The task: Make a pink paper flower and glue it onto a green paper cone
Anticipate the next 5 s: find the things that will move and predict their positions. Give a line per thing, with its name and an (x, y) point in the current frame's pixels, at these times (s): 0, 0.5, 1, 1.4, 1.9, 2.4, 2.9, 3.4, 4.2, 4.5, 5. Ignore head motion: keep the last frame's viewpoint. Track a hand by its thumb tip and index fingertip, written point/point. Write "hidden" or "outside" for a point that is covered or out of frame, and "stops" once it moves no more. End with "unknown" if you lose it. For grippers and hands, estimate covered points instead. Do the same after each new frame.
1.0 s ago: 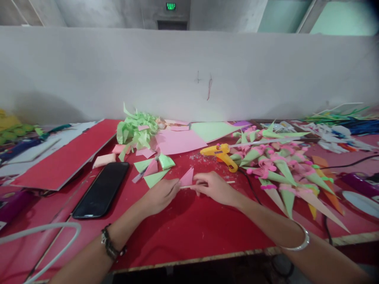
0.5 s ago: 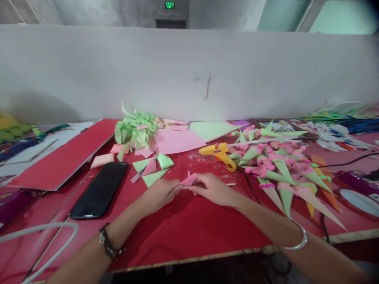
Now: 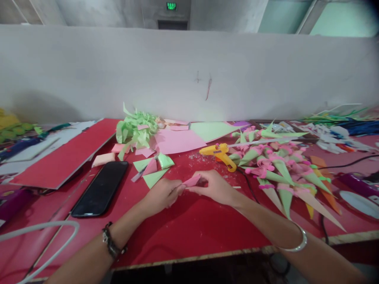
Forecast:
small pink paper piece: (191, 181) (193, 178) (192, 184) (194, 186) (195, 185) (192, 187) (193, 185) (189, 191) (190, 186) (190, 184) (187, 185)
thin wooden stick: (208, 185) (204, 187) (203, 192) (203, 193) (204, 191) (206, 191) (208, 189) (215, 188) (214, 187) (214, 183) (218, 184)
left hand: (185, 185)/(177, 199) (187, 188)/(188, 198) (190, 193)/(179, 202) (189, 194)/(185, 201) (188, 190)/(186, 199) (187, 189)/(181, 207) (185, 186)/(177, 199) (184, 180)/(179, 197) (184, 179)/(179, 197) (186, 181)/(181, 197) (185, 178)/(179, 198)
right hand: (189, 189)/(187, 187) (190, 186)/(188, 193) (189, 192)/(177, 193) (190, 193)/(186, 202) (189, 191)/(188, 202) (189, 191)/(195, 205) (189, 190)/(186, 196) (195, 190)/(185, 184) (194, 187)/(184, 181) (194, 185)/(189, 184) (197, 185)/(188, 181)

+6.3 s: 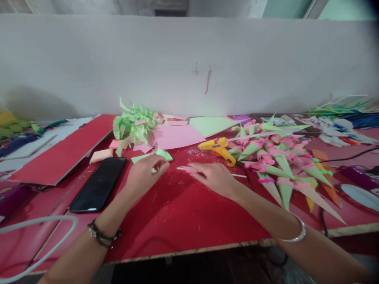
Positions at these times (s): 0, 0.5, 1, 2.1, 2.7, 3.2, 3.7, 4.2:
small pink paper piece: (188, 170) (187, 161) (185, 174) stops
layered pink paper petals: (149, 162) (150, 160) (168, 161) (190, 170) (189, 168) (190, 173) (190, 179) (191, 179)
thin wooden stick: (211, 172) (212, 164) (204, 167) (210, 183) (206, 185) (203, 185) stops
left hand: (167, 165)/(165, 166) (151, 163)/(148, 162) (164, 160)/(162, 168) (180, 175)/(192, 165) (178, 171)/(179, 188) (177, 172)/(169, 192) (179, 170)/(173, 190) (183, 178)/(176, 192)
right hand: (192, 175)/(189, 166) (201, 169)/(191, 153) (197, 169)/(187, 161) (188, 178)/(182, 179) (190, 176)/(196, 190) (187, 180)/(180, 182) (191, 182)/(187, 180) (187, 184)/(179, 187)

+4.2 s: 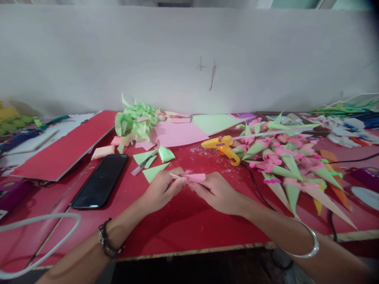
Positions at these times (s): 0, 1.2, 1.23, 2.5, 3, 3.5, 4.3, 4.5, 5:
layered pink paper petals: (195, 178) (195, 184) (195, 184) (191, 187) (195, 182) (188, 179) stops
thin wooden stick: (204, 185) (207, 190) (207, 190) hidden (212, 187) (220, 189) (222, 186) (224, 188) (222, 180)
left hand: (186, 177)/(178, 191) (179, 168)/(182, 184) (178, 168)/(180, 186) (181, 170)/(173, 192) (187, 183)/(181, 192) (187, 172)/(177, 190) (186, 171)/(179, 190) (186, 169)/(177, 189) (183, 169)/(176, 188)
right hand: (190, 183)/(182, 186) (194, 184)/(188, 178) (195, 184)/(188, 179) (195, 184)/(185, 176) (190, 186)/(188, 197) (194, 182)/(189, 180) (191, 181)/(194, 180) (195, 180)/(194, 179) (197, 176)/(192, 173)

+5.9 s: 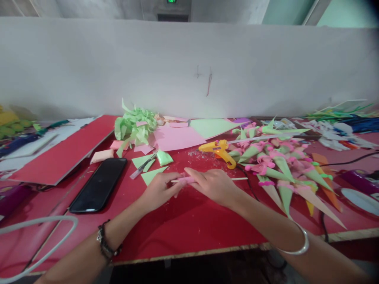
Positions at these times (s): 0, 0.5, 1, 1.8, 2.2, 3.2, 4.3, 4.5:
layered pink paper petals: (187, 181) (174, 166) (177, 164) (159, 163) (159, 165) (157, 162) stops
thin wooden stick: (210, 180) (210, 173) (211, 174) (206, 177) (207, 182) (204, 190) (141, 154) (141, 154)
left hand: (185, 180)/(182, 192) (174, 169)/(176, 170) (173, 170)/(175, 167) (157, 159)/(159, 159) (158, 157)/(163, 154) (167, 163)/(164, 160) (169, 170)/(166, 164) (169, 171)/(167, 158)
right hand: (190, 182)/(188, 170) (195, 175)/(191, 158) (200, 172)/(193, 163) (200, 174)/(194, 173) (203, 177)/(201, 178) (195, 177)/(199, 183) (154, 134)/(148, 133) (160, 134)/(156, 135)

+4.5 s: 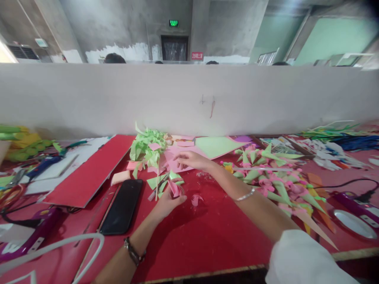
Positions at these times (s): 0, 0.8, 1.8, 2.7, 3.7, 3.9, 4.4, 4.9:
layered pink paper petals: (174, 189) (181, 196) (178, 188) (196, 223) (197, 222) (195, 218) (194, 220) (190, 219)
left hand: (186, 195)/(182, 182) (180, 195)/(185, 186) (180, 188)/(178, 182) (188, 214)/(191, 207) (196, 230)/(190, 233) (191, 228)/(189, 231) (183, 231)/(181, 228) (175, 222)/(179, 223)
right hand: (177, 162)/(174, 162) (184, 196)/(180, 191) (193, 189)/(191, 189) (193, 222)/(186, 216) (222, 185)/(218, 186) (229, 183)/(226, 185) (238, 182)/(243, 179) (231, 179)/(228, 174)

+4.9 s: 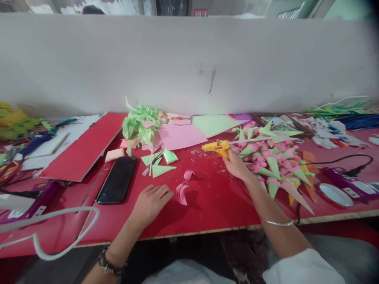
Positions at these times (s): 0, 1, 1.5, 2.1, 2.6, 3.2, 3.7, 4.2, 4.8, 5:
layered pink paper petals: (181, 193) (181, 193) (181, 193) (181, 193) (181, 193) (181, 193) (181, 193) (173, 195) (174, 197) (174, 200)
yellow hot glue gun: (220, 148) (203, 179) (203, 180) (203, 177) (202, 176) (202, 175) (202, 175) (202, 178) (202, 183) (202, 186)
left hand: (166, 194)/(171, 195) (160, 191)/(167, 189) stops
right hand: (224, 156)/(222, 152) (208, 190)/(209, 184) (207, 190)/(208, 184) (208, 187)/(208, 182) (208, 186)/(208, 182) (208, 184)/(209, 182) (208, 184)/(208, 180) (210, 187)/(210, 184) (212, 193)/(210, 188) (212, 195)/(210, 190)

